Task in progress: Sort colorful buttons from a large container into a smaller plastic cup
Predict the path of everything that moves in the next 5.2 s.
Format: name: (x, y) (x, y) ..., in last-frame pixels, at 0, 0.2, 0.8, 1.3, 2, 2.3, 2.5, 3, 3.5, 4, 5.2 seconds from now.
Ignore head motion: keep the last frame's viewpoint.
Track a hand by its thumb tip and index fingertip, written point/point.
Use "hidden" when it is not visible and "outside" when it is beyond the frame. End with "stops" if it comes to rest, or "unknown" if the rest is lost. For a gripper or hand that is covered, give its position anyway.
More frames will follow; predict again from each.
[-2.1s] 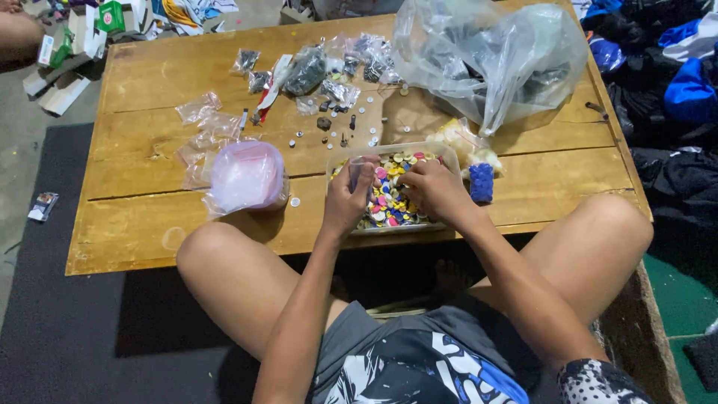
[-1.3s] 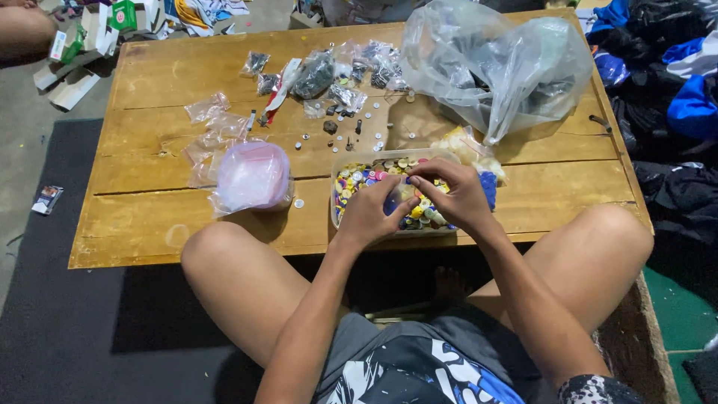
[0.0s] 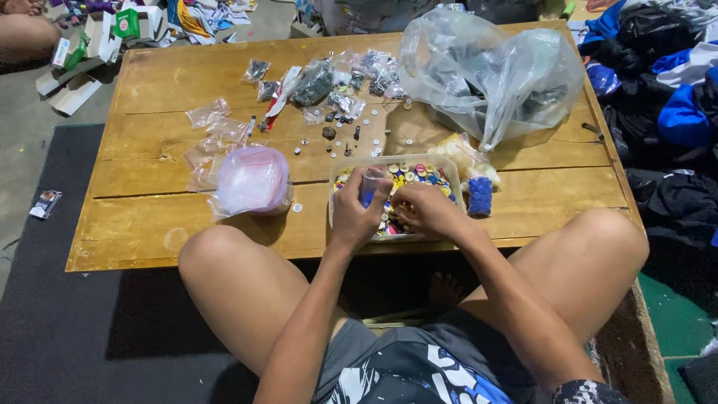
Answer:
small clear plastic bag of blue buttons: (371, 186) (371, 186) (368, 185) (371, 186) (367, 185) (367, 183) (367, 184) (361, 180) (362, 182) (367, 183) (386, 200)
left hand: (394, 181)/(382, 182) (390, 178)/(385, 178) (387, 180)/(379, 182) (391, 180)/(385, 183) (385, 176)/(380, 179) (385, 177)/(379, 180) (386, 175)/(380, 180) (379, 172)/(376, 176) (380, 174)/(376, 177) (385, 179)/(379, 179) (404, 205)/(393, 190)
right hand: (397, 214)/(396, 204) (407, 202)/(399, 195) (417, 187)/(404, 175) (403, 196)/(397, 172) (395, 187)/(402, 172) (380, 200)/(388, 192) (389, 212)/(389, 197) (407, 191)/(399, 183) (421, 187)/(406, 178) (416, 204)/(412, 199) (417, 190)/(412, 182)

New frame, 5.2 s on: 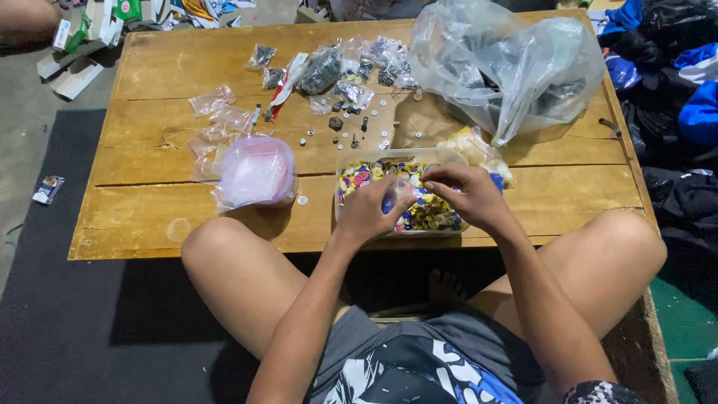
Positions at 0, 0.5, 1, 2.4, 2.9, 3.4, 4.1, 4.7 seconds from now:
left hand: (413, 201)/(402, 184) (411, 202)/(401, 185) (413, 199)/(399, 185) (413, 199)/(399, 184) (415, 208)/(402, 188) (405, 188)/(397, 175) (413, 194)/(402, 182) (411, 194)/(397, 180)
right hand: (427, 186)/(422, 177) (426, 186)/(418, 178) (430, 200)/(428, 188) (428, 197)/(419, 188) (424, 183)/(420, 172) (418, 194)/(414, 187) (420, 185)/(411, 174) (414, 197)/(415, 187)

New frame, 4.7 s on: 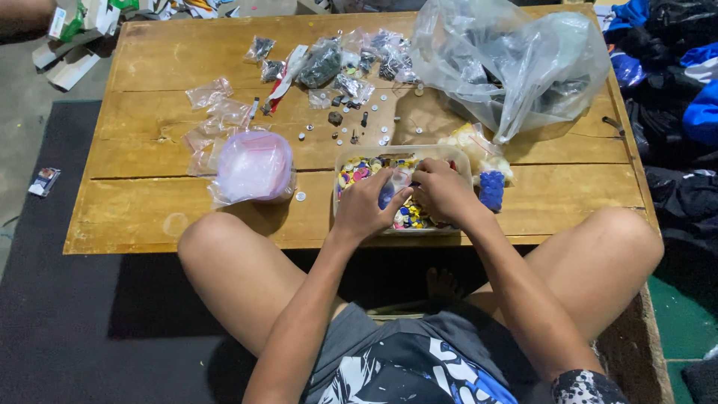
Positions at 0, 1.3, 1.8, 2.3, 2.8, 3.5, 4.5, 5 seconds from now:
small clear plastic bag of blue buttons: (394, 187) (394, 186) (399, 181) (397, 183) (398, 186) (371, 177) (373, 172) (387, 180)
left hand: (411, 192)/(396, 177) (408, 204)/(402, 171) (400, 199)/(402, 178) (407, 198)/(400, 182) (404, 196)/(403, 185) (398, 168)/(390, 167) (390, 165)/(386, 160) (405, 180)/(399, 166)
right hand: (414, 194)/(415, 184) (414, 184)/(410, 179) (420, 177)/(415, 173) (419, 180)/(413, 171) (419, 181)/(413, 175) (402, 206)/(395, 196) (408, 188)/(402, 182) (420, 165)/(417, 153)

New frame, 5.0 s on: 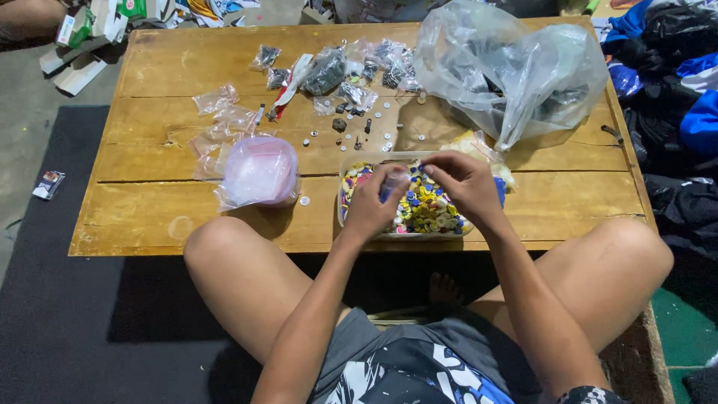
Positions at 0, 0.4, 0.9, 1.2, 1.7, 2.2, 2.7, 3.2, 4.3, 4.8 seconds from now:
small clear plastic bag of blue buttons: (393, 184) (394, 184) (371, 173) (372, 171) (371, 173) (372, 175) (372, 174) (373, 175) stops
left hand: (410, 184)/(405, 170) (410, 178)/(409, 172) (386, 165)/(383, 159) (387, 163)/(384, 158) (385, 165)/(384, 158) (387, 166)/(387, 161) (387, 165)/(387, 161) (389, 165)/(388, 163) (392, 168)/(389, 165) (395, 169)/(391, 165)
right hand: (425, 170)/(422, 158) (429, 162)/(420, 153) (396, 210)/(393, 183) (402, 202)/(392, 184) (431, 180)/(415, 169) (414, 212)/(427, 180) (401, 201)/(412, 178) (415, 178)/(405, 162) (410, 230)/(422, 191) (419, 207)/(418, 180)

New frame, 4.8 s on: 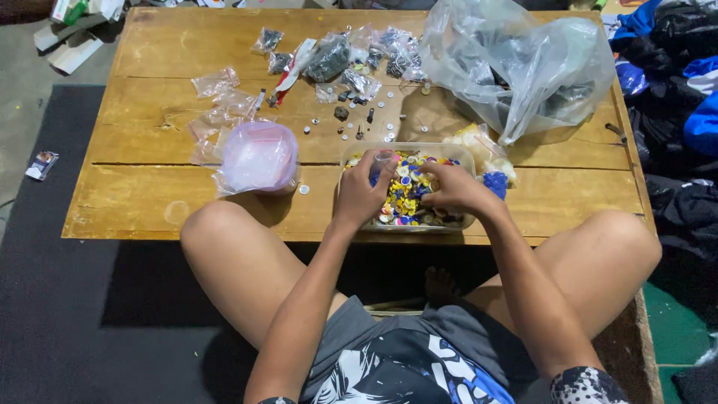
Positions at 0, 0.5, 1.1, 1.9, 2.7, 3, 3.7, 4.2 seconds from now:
small clear plastic bag of blue buttons: (379, 168) (381, 168) (380, 169) (385, 171) (405, 185) (394, 177) (385, 174) (400, 183)
left hand: (398, 160)/(394, 156) (398, 160)/(394, 156) (400, 160)/(393, 155) (406, 167)/(397, 162) (414, 197)/(411, 169) (414, 179)/(406, 164) (402, 170)/(401, 163) (415, 194)/(408, 172)
right hand: (420, 200)/(420, 172) (417, 182)/(406, 160) (438, 176)/(424, 156) (431, 189)/(424, 181) (425, 173)/(420, 161) (439, 162)/(429, 154) (432, 188)/(423, 174) (428, 179)/(425, 167)

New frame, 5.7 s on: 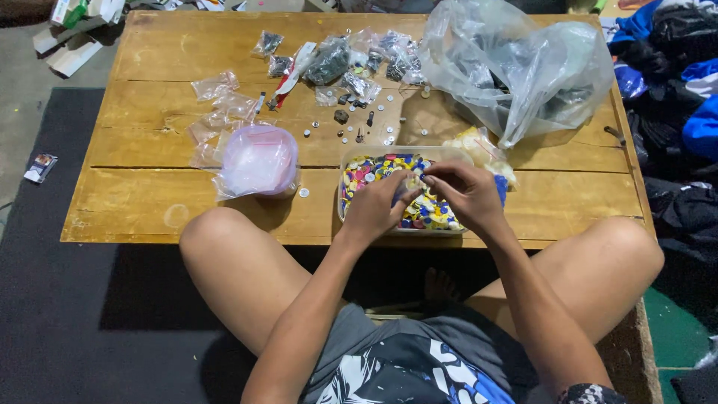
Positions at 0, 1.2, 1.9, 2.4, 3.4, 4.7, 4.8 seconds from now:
small clear plastic bag of blue buttons: (406, 187) (411, 186) (416, 189) (413, 188) (415, 194) (384, 177) (383, 177)
left hand: (414, 197)/(410, 178) (418, 206)/(419, 180) (425, 211)/(422, 182) (410, 201)/(420, 181) (422, 214)/(423, 181) (402, 178)/(390, 152) (402, 178)/(393, 153)
right hand: (428, 179)/(425, 168) (426, 180)/(421, 176) (431, 178)/(425, 175) (428, 181)/(423, 177) (423, 184)/(426, 186) (427, 186)/(419, 172) (431, 182)/(421, 171)

